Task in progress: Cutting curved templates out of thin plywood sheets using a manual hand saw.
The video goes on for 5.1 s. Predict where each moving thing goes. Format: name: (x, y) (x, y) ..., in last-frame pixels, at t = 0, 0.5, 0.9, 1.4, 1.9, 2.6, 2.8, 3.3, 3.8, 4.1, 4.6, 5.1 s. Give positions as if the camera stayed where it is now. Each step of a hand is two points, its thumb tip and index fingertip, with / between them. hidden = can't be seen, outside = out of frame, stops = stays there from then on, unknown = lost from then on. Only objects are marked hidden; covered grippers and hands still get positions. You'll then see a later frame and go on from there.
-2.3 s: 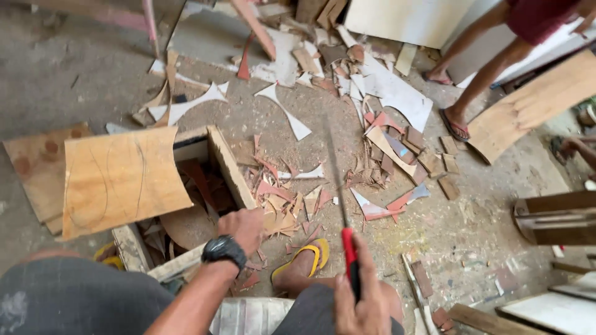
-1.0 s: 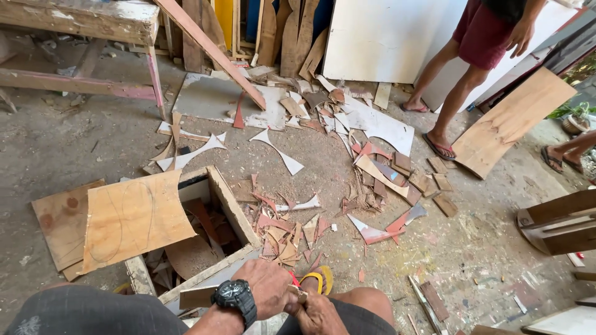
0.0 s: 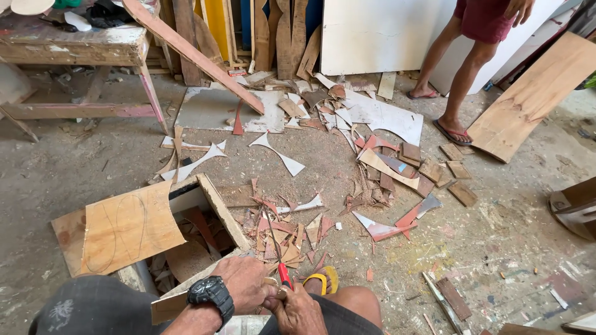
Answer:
red-handled hand saw: (280, 262) (297, 242) (305, 247) (311, 245) (302, 240) (253, 243) (252, 245) (253, 249) (241, 229) (252, 243) (253, 248) (253, 250)
teardrop-shaped plywood piece: (182, 305) (239, 303) (251, 286) (237, 279) (233, 256) (225, 262) stops
left hand: (276, 290)/(252, 288) (267, 254)/(259, 261) (262, 244)/(246, 229) (243, 235)/(231, 247) (231, 224)/(228, 238) (235, 226)/(233, 243) stops
right hand: (264, 299)/(274, 294) (280, 281)/(289, 295) (295, 259)/(312, 270) (307, 262)/(306, 254) (306, 270)/(313, 247) (257, 266)/(267, 245) (255, 267)/(266, 247) (257, 271)/(267, 250) (242, 245)/(252, 231) (255, 261)/(264, 243) (255, 270)/(265, 249) (258, 270)/(266, 251)

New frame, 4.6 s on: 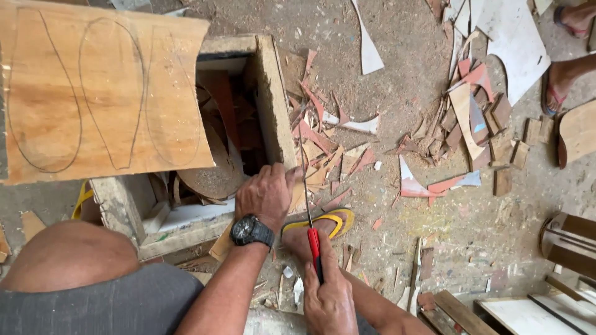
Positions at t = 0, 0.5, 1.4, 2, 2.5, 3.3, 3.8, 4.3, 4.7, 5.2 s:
red-handled hand saw: (310, 221) (312, 227) (314, 217) (308, 212) (307, 194) (320, 191) (310, 219) (306, 204) (304, 191) (336, 179)
right hand: (311, 267)/(327, 230) (317, 272)/(329, 236) (313, 262)/(325, 227) (307, 257)/(319, 218) (306, 233)/(319, 200) (318, 240)/(335, 208) (309, 257)/(323, 223) (304, 243)/(313, 208) (302, 228)/(311, 200) (326, 221)/(340, 194)

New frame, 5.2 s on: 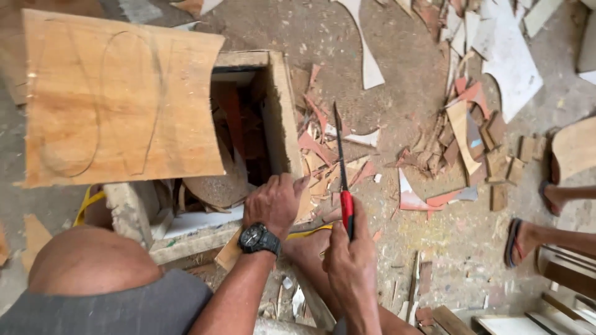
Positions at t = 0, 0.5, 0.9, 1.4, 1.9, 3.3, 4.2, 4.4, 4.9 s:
red-handled hand saw: (344, 182) (319, 239) (310, 198) (310, 191) (311, 195) (322, 218) (325, 227) (326, 230) (325, 233)
teardrop-shaped plywood piece: (266, 223) (267, 220) (265, 220) (282, 206) (284, 209) (296, 192) stops
left hand: (306, 177)/(286, 189) (308, 177)/(289, 185) (306, 176)/(287, 184) (307, 176)/(282, 194) (306, 177)/(285, 192) (294, 167)/(284, 177) (303, 166)/(288, 174) stops
right hand: (334, 223)/(346, 197) (317, 279)/(334, 248) (306, 233)/(322, 205) (308, 229)/(320, 197) (312, 235)/(323, 204) (322, 262)/(338, 228) (325, 270)/(345, 237) (330, 273)/(345, 241) (326, 278)/(342, 245)

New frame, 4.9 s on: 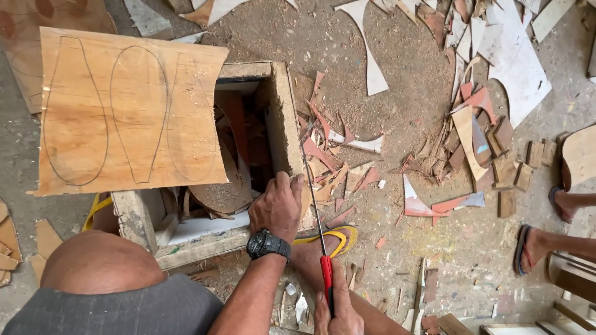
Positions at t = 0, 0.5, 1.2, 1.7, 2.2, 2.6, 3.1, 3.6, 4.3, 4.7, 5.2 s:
red-handled hand saw: (323, 247) (312, 197) (310, 193) (335, 198) (312, 242) (308, 209) (307, 187) (316, 249) (306, 207) stops
teardrop-shaped plywood piece: (299, 205) (298, 205) (299, 215) (296, 226) (298, 218) (296, 219) (294, 222) (297, 218) (293, 221) (293, 226) (283, 234)
right hand: (323, 292)/(340, 259) (310, 243)/(323, 212) (307, 229)/(319, 200) (329, 247)/(344, 214) (308, 281)/(324, 250) (300, 248)/(317, 217) (305, 225)/(309, 206) (311, 289)/(326, 260) (298, 245)/(314, 221) (302, 238)/(310, 221) (302, 240)/(310, 224)

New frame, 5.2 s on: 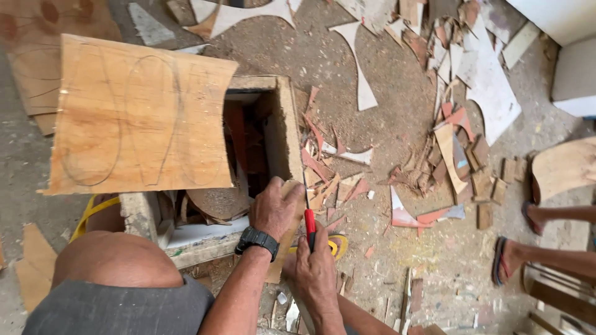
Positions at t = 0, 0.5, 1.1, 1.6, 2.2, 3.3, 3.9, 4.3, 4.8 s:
red-handled hand saw: (307, 205) (310, 206) (307, 203) (320, 243) (315, 225) (308, 208) (311, 209) (322, 212) (310, 215)
teardrop-shaped plywood piece: (286, 233) (286, 233) (285, 233) (290, 228) (290, 227) (291, 230) (293, 227) (297, 221) (294, 225)
right hand: (304, 238)/(311, 223) (310, 249)/(323, 214) (304, 236)/(311, 207) (319, 280)/(330, 246) (314, 264)/(325, 228) (306, 238)/(314, 209) (308, 241)/(314, 214) (318, 250)/(329, 223) (308, 245)/(317, 219)

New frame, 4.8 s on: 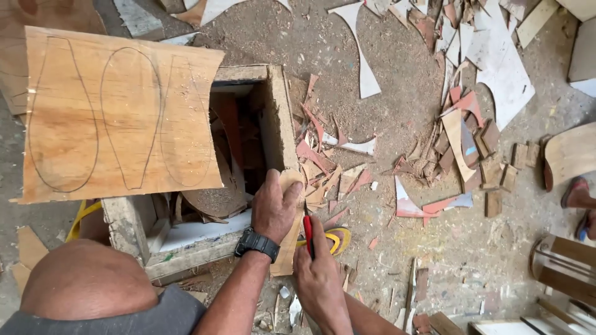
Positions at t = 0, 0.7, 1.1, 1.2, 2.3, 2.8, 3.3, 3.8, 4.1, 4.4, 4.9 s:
red-handled hand saw: (305, 214) (305, 212) (310, 235) (309, 236) (312, 232) (308, 227) (306, 208) (309, 235) (305, 214) (308, 241) (304, 205)
teardrop-shaped plywood piece: (290, 223) (291, 223) (290, 220) (290, 222) (289, 212) (291, 211) (290, 210) (290, 207) (290, 210) (290, 210) (288, 202)
left hand: (296, 183)/(280, 188) (295, 180)/(279, 188) (295, 179)/(279, 187) (295, 179)/(279, 187) (299, 179)/(290, 177) (300, 178)/(291, 177) (299, 176)/(282, 173) (299, 173)/(281, 170) (298, 173)/(271, 168) (298, 173)/(285, 178) (300, 174)/(273, 176)
right hand: (303, 246)/(314, 217) (300, 242)/(309, 210) (309, 275)/(321, 239) (306, 273)/(319, 239) (311, 274)/(325, 238) (304, 267)/(317, 233) (303, 244)/(315, 211) (306, 278)/(321, 241) (302, 247)/(311, 210) (305, 277)/(317, 240) (300, 240)/(311, 207)

